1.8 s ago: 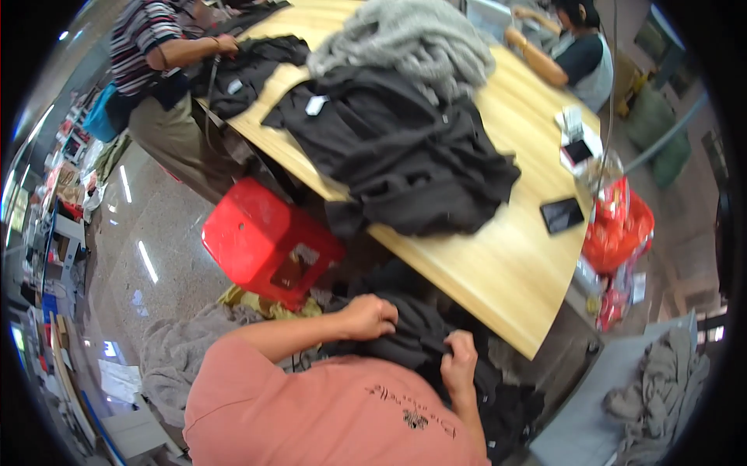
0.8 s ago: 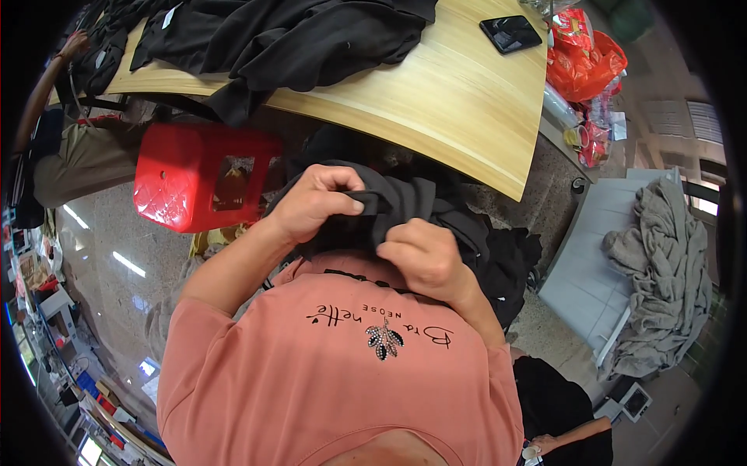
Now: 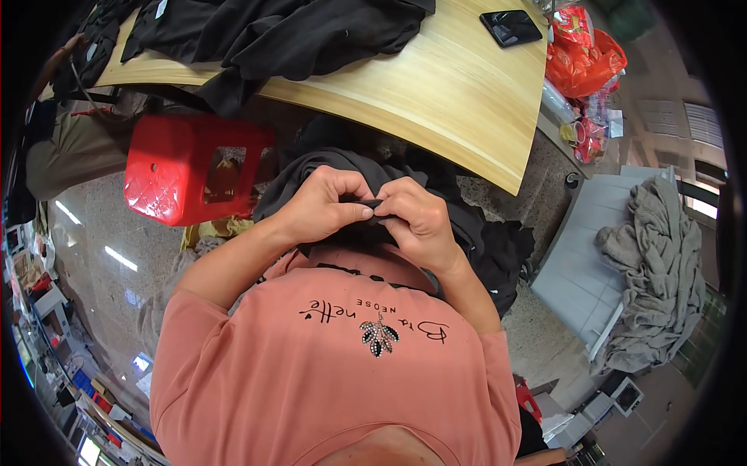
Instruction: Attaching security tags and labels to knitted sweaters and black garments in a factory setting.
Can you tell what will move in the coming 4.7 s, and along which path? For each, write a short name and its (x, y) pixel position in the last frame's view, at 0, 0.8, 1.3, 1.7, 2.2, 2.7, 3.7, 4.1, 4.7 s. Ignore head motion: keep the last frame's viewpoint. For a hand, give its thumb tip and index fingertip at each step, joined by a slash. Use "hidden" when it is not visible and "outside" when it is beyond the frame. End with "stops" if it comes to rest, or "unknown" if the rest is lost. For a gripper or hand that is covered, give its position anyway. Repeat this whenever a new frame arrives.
black knitted garment: (364, 205) (372, 202) (380, 201) (364, 201) (346, 196) (387, 214) (386, 192) (384, 196) (371, 194)
left hand: (369, 213)/(367, 210) (361, 195)/(363, 188) (347, 181)/(342, 185) (341, 198)/(342, 200) (281, 152)/(290, 147) (368, 203)/(369, 199) (390, 198)/(383, 198) (385, 206)/(383, 211) (367, 199)/(365, 197)
right hand: (387, 216)/(383, 210) (402, 190)/(395, 177) (449, 191)/(442, 181) (401, 189)/(405, 181) (408, 203)/(409, 195) (422, 219)/(418, 206) (407, 230)/(408, 219) (405, 223)/(403, 215) (384, 211)/(383, 207)

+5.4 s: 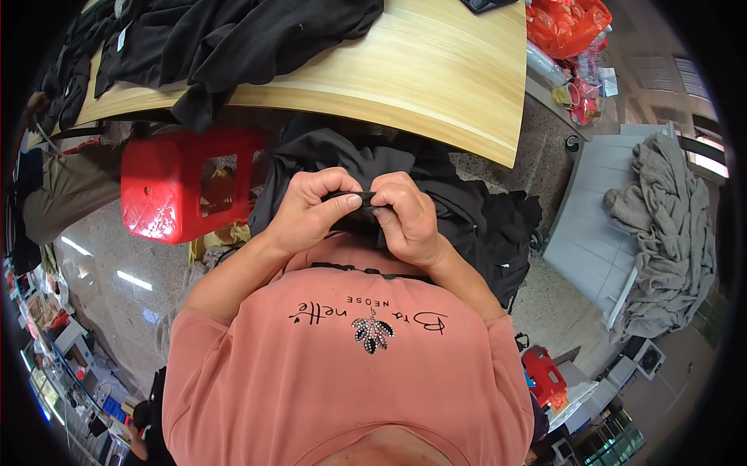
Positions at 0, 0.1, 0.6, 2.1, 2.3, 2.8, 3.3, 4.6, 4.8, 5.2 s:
black knitted garment: (364, 189) (364, 189) (364, 188) (522, 209) (557, 270) (499, 262) hidden hidden hidden hidden
black knitted garment: hidden hidden hidden hidden (395, 222) (395, 222) (334, 204) (349, 207) (349, 210) (378, 218)
left hand: (353, 200)/(356, 203) (356, 201)/(357, 202) (365, 208)/(365, 201) (530, 413)/(553, 412) (484, 441)/(500, 440) (409, 230)/(412, 213) (265, 187)/(260, 181) (346, 177)/(351, 168) (354, 188)/(357, 186) (361, 198)/(359, 201)
right hand: (373, 205)/(375, 201) (372, 206)/(375, 201) (384, 211)/(381, 207) (510, 214)/(522, 204) (581, 310)/(581, 314) (441, 295)/(446, 295) (422, 223)/(416, 215) (372, 179)/(370, 168) (397, 203)/(397, 182) (411, 206)/(416, 189)

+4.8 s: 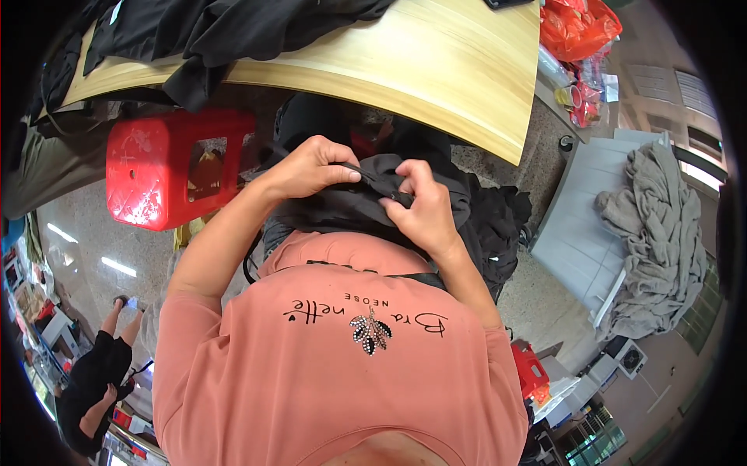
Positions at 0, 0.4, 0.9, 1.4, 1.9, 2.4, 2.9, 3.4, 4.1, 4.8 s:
black knitted garment: (364, 200) (404, 213) (411, 204) (406, 210) (402, 200) (396, 197) (389, 202) (380, 201) (386, 199) (407, 194)
left hand: (357, 176)/(359, 174) (366, 187)/(363, 190) (368, 181)/(365, 183) (362, 192)/(364, 188) (375, 196)/(379, 196) (372, 198)/(376, 196) (367, 200)/(371, 196) (364, 193)/(368, 190) (375, 175)/(377, 167) (363, 158)/(357, 159)
right hand: (401, 194)/(403, 172) (418, 198)/(424, 180) (416, 194)/(416, 178) (403, 214)/(399, 210) (392, 210)/(394, 205) (391, 205)/(388, 200) (385, 205)/(384, 195) (382, 202)/(381, 194) (401, 178)/(396, 170) (428, 184)/(434, 165)

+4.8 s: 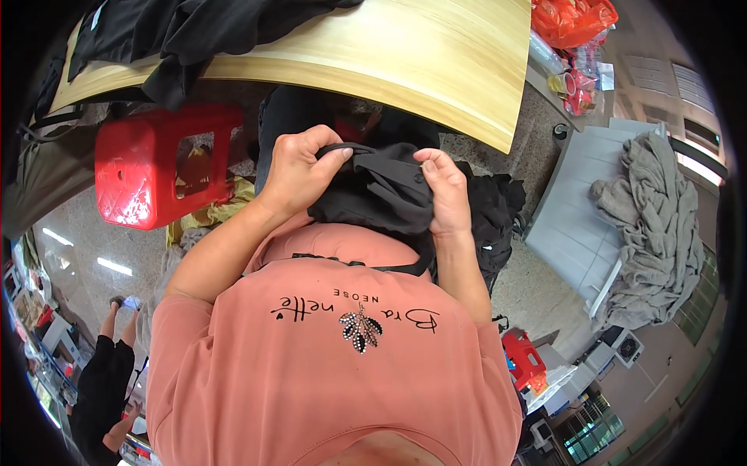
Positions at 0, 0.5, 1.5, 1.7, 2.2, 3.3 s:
black knitted garment: (378, 189) (363, 189) (363, 198) (364, 195) (375, 192) (368, 188)
left hand: (342, 150)/(337, 151) (355, 161)/(347, 167) (355, 179)/(346, 183) (355, 178)/(345, 183) (334, 171)/(333, 169) (310, 188)/(312, 181)
right hand: (411, 175)/(417, 155) (376, 170)/(381, 153) (385, 180)/(374, 164) (398, 177)/(388, 157) (426, 188)/(424, 179) (420, 175)/(417, 168)

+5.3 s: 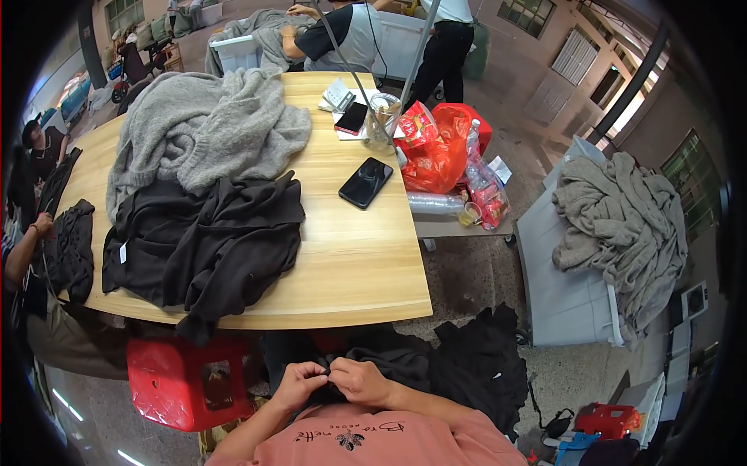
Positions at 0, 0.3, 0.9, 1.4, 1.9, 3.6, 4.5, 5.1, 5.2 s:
black knitted garment: (368, 361) (366, 360) (368, 362) (367, 360) (369, 365) (330, 373) (331, 381) stops
left hand: (326, 376)/(327, 377) (329, 383)/(328, 380) (326, 375)/(326, 372) (323, 375)/(323, 374) (331, 379)/(330, 377) (300, 350)/(303, 356) (300, 359)/(303, 363) (293, 389)/(290, 388) (291, 385)/(288, 385)
right hand: (335, 381)/(334, 379) (335, 383)/(333, 379) (332, 378)/(331, 371) (332, 369)/(330, 365) (337, 379)/(338, 374) (344, 380)/(353, 362) (348, 377)/(339, 361) (362, 357)/(353, 351) (364, 355)/(356, 349)

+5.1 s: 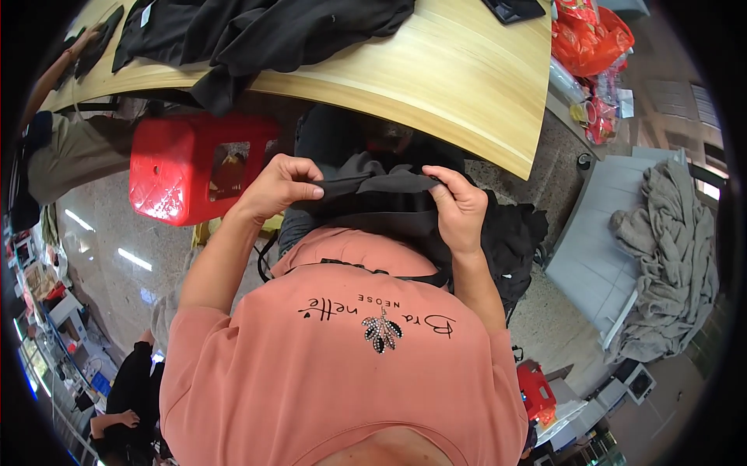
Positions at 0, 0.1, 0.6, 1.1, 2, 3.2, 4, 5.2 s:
left hand: (323, 194)/(319, 191) (322, 188)/(317, 187) (317, 176)/(319, 170) (315, 167)/(317, 164) (353, 199)/(353, 198) (373, 202)/(373, 202) (364, 202)/(365, 199) (373, 191)/(370, 179)
right hand: (431, 185)/(425, 173) (434, 184)/(429, 172) (445, 181)/(442, 173) (450, 182)/(453, 175) (394, 206)/(391, 200) (392, 218)/(389, 212) (383, 204)/(378, 204) (388, 181)/(387, 181)

